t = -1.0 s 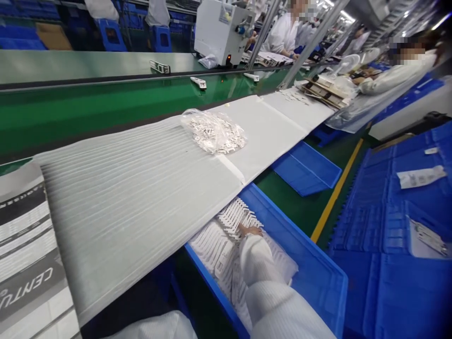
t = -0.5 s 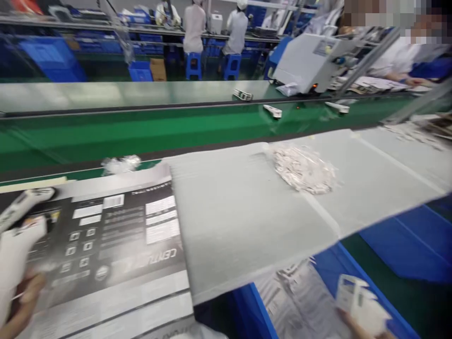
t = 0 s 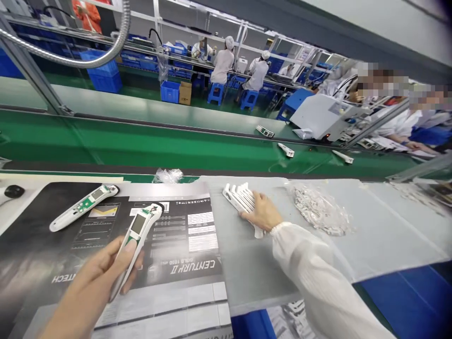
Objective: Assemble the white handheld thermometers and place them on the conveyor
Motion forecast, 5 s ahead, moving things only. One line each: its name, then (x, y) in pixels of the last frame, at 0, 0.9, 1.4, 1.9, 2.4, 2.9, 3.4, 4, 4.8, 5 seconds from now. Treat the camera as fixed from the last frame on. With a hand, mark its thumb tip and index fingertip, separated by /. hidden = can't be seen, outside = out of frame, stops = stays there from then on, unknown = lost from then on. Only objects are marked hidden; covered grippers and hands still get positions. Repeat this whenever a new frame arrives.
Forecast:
stack of white plastic covers: (242, 201) (233, 205) (248, 208) stops
white handheld thermometer: (136, 245) (14, 257) (70, 247) (109, 257) (83, 267) (41, 167) outside stops
white handheld thermometer: (83, 207) (83, 207) (83, 207) (83, 207) (83, 207) (83, 207) (91, 203) (132, 230) (107, 240) (120, 238)
white plastic cover: hidden (214, 226) (62, 262) (110, 263) (83, 271) (44, 165) outside stops
left hand: (137, 246)/(134, 266) (127, 247)/(136, 254) (149, 247)/(156, 230) (168, 263)/(171, 238) (171, 253)/(168, 228) (116, 172)/(115, 166) (101, 194)/(91, 194) (127, 231)/(130, 233) (107, 238)/(109, 254) (124, 235)/(127, 249)
right hand: (241, 212)/(251, 193) (228, 211)/(236, 218) (154, 238)/(151, 236) (186, 224)/(167, 235) (171, 232)/(161, 231) (176, 235)/(180, 229) (171, 233)/(174, 229) (141, 225)/(135, 230) (232, 199)/(235, 199) (244, 211)/(249, 214)

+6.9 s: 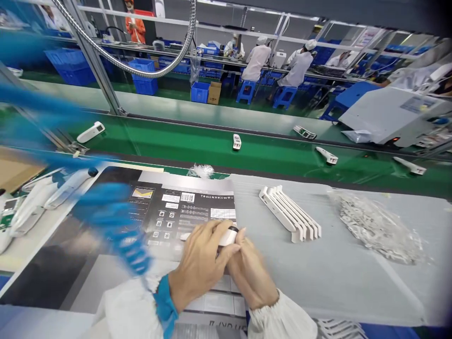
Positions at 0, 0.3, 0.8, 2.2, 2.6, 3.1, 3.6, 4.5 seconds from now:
white handheld thermometer: (225, 236) (216, 235) (160, 138) (108, 130) stops
white handheld thermometer: (237, 141) (237, 141) (237, 141) (143, 195) (152, 248) (143, 225) (156, 222) (176, 201)
white plastic cover: (226, 239) (214, 235) (160, 137) (108, 129) stops
white plastic cover: hidden hidden hidden hidden hidden (266, 208) (270, 220) (210, 209)
left hand: (233, 246)/(231, 225) (219, 247)/(222, 227) (166, 146)/(165, 146) (159, 203)/(163, 207) (151, 265)/(163, 255) (158, 223)/(170, 232) (173, 224)/(181, 217) (193, 212)/(197, 201)
right hand: (245, 225)/(223, 225) (240, 222)/(221, 222) (232, 160)/(233, 160) (201, 170)/(201, 173) (256, 187)/(255, 189) (265, 213)/(267, 210) (267, 213)/(269, 215) (214, 231)/(217, 226)

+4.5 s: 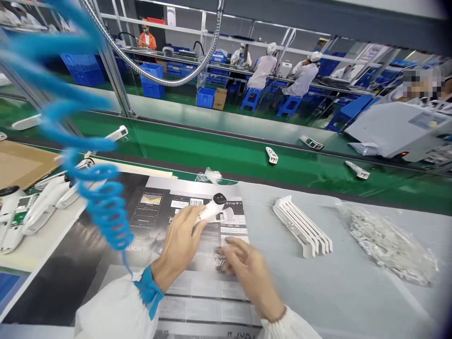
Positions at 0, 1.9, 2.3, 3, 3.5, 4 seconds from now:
white handheld thermometer: (207, 211) (157, 139) (130, 133) stops
white handheld thermometer: (271, 155) (271, 155) (233, 146) (175, 190) (160, 189) (163, 201)
white plastic cover: (220, 216) (160, 139) (130, 133) stops
left hand: (204, 218)/(207, 207) (175, 150)/(173, 145) (189, 250)/(195, 223) (200, 204)/(203, 203) (182, 197)/(183, 208) (169, 211)/(167, 223)
right hand: (225, 239)/(226, 233) (244, 188)/(244, 188) (238, 156)/(242, 154) (222, 188)/(215, 183) (216, 175)/(216, 181) (279, 210)/(280, 214)

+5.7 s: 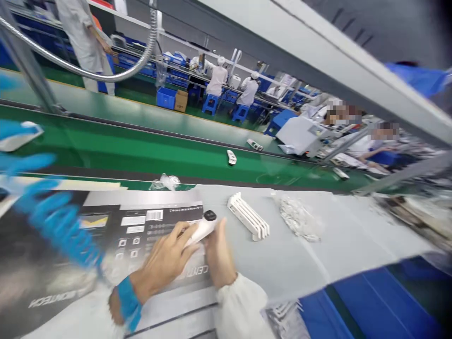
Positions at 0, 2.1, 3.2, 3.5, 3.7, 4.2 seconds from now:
white handheld thermometer: (199, 230) (36, 143) stops
white handheld thermometer: (232, 157) (195, 148) (87, 215) (46, 226) (75, 230) (98, 246)
left hand: (195, 243)/(199, 226) (138, 301)/(158, 268) (115, 213)/(121, 214) (102, 221)/(102, 235) (117, 223)/(122, 227) (131, 230)/(135, 236)

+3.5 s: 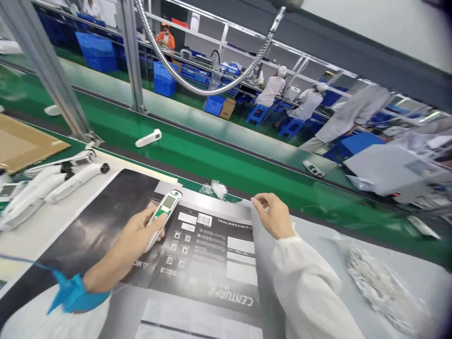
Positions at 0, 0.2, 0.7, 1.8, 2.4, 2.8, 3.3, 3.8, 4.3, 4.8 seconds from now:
white handheld thermometer: (162, 215) (177, 224) (195, 242) (221, 252) (211, 256) (197, 248) (180, 148) (166, 151) stops
white handheld thermometer: (76, 182) (76, 182) (76, 182) (76, 182) (76, 182) (76, 182) (76, 182) (80, 177) (211, 245) (191, 222)
white plastic cover: hidden (289, 243) (281, 245) (217, 263) (211, 258) (197, 248) (180, 148) (166, 151) stops
left hand: (172, 214)/(167, 225) (184, 220)/(181, 223) (196, 232)/(192, 236) (218, 260)/(221, 243) (210, 260)/(206, 239) (198, 243)/(200, 230) (188, 168)/(184, 163) (105, 169)/(96, 172) (209, 260)/(213, 243) (197, 234)/(192, 231)
right hand: (255, 201)/(255, 202) (294, 245)/(297, 248) (282, 251)/(283, 248) (229, 255)/(217, 254) (235, 242)/(216, 241) (233, 247)/(223, 240) (241, 262)/(250, 247) unknown

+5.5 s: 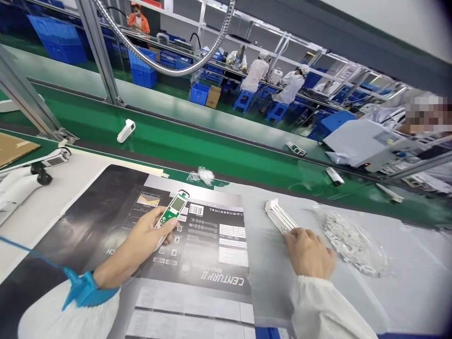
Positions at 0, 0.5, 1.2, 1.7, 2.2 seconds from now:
white handheld thermometer: (172, 213) (170, 220) (193, 223) (198, 235) (209, 244)
white plastic cover: (280, 222) (285, 230) (199, 234) (199, 234) (209, 252)
left hand: (182, 218)/(175, 222) (176, 225)/(172, 223) (189, 230)/(192, 217) (193, 246)/(194, 235) (204, 256)/(208, 244)
right hand: (289, 231)/(291, 234) (299, 244)/(300, 246) (215, 254)/(224, 226) (208, 259)/(212, 229) (224, 240)/(218, 229)

